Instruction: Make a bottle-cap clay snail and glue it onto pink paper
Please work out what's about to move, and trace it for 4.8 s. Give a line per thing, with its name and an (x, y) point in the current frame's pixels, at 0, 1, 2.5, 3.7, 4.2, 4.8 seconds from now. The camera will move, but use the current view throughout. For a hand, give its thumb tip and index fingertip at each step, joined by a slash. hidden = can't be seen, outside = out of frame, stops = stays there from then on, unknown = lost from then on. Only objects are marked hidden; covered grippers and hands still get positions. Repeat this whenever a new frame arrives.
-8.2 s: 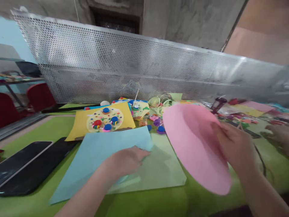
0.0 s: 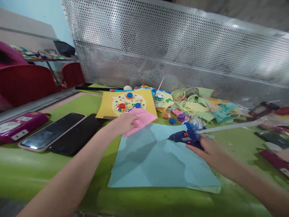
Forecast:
dark blue hot glue gun: (186, 137) (184, 145) (194, 141) (183, 145) (183, 124) (173, 122)
right hand: (187, 143)/(191, 145) (186, 149)/(190, 153) (196, 145)/(201, 151) (188, 150)/(190, 153) (182, 130)/(183, 132) (173, 126)/(174, 126)

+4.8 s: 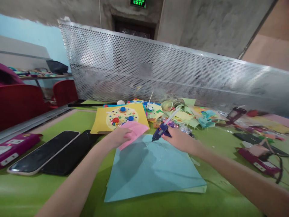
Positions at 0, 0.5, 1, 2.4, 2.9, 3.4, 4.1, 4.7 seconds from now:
pink paper circle: (134, 132) (133, 132) (134, 133) (133, 132) hidden hidden (156, 139) (154, 161)
dark blue hot glue gun: (162, 132) (174, 143) (182, 153) (204, 140) (223, 139) (220, 143) stops
left hand: (133, 137)/(133, 133) (128, 138)/(132, 137) (130, 138)/(133, 135) (129, 136)/(132, 124) unknown
right hand: (163, 135)/(164, 135) (178, 149)/(180, 151) (184, 158)/(191, 163) (207, 147)/(209, 151) (222, 134)/(223, 140) (187, 116)/(174, 125) (172, 129)/(172, 132) (173, 149)/(178, 153)

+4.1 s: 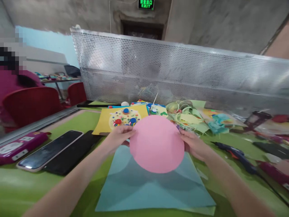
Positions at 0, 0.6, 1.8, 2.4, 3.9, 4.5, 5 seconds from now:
pink paper circle: (157, 144) (154, 167) (156, 170) (155, 168) (152, 173) stops
blue and purple bottle-cap clay snail: (182, 138) (182, 138) (182, 138) (182, 138) (182, 138) (182, 138) (185, 133)
left hand: (140, 132)/(138, 134) (137, 146)/(132, 148) (160, 183)/(158, 145) (158, 184)/(155, 144) (159, 199)/(176, 180) (147, 204)/(158, 174) (166, 190)/(166, 161)
right hand: (174, 135)/(175, 137) (176, 156)/(181, 162) (159, 172)/(158, 146) (158, 179)/(156, 146) (188, 137)/(180, 129) (182, 139)/(176, 132) (184, 134)/(180, 125)

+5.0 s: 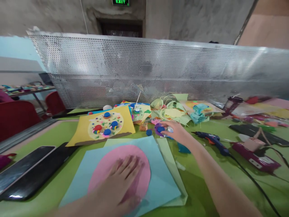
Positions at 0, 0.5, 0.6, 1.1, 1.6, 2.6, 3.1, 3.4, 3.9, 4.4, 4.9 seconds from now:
pink paper circle: (120, 177) (120, 177) (120, 177) (120, 177) (120, 177) (120, 177) (103, 161) (111, 170) (116, 177) stops
light blue paper sheet: (123, 179) (123, 179) (123, 179) (123, 179) (123, 179) (123, 179) (112, 165) (109, 169) (117, 178) stops
blue and purple bottle-cap clay snail: (160, 130) (154, 133) (149, 138) (144, 143) (147, 150) (139, 151) stops
small white clay piece: hidden hidden hidden hidden hidden (162, 131) (147, 145) (152, 149) (161, 134) (159, 134) (156, 135)
left hand: (140, 192)/(143, 162) (151, 183)/(153, 156) (146, 160)/(147, 153) (141, 158)/(140, 163) (138, 187)/(147, 170) unknown
right hand: (162, 131)/(159, 123) (157, 132)/(152, 128) (152, 138)/(147, 130) (149, 145)/(146, 134) (150, 151)/(145, 141) (167, 127)/(169, 133) (146, 139)/(147, 145) (149, 147)/(150, 148) (165, 131)/(163, 124) (172, 121)/(172, 116) (181, 116)/(183, 113)

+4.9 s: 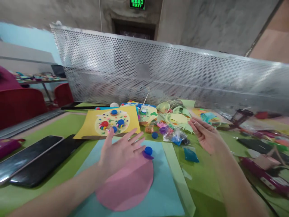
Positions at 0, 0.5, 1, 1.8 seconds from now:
small white clay piece: (166, 138) (164, 138) (159, 140) (149, 143)
left hand: (116, 128)/(138, 128) (128, 136)/(144, 131) (136, 145)/(141, 137) (154, 178)/(163, 158)
right hand: (193, 123)/(195, 119) (162, 133)/(159, 131) (139, 136)/(135, 131) (176, 130)/(155, 124)

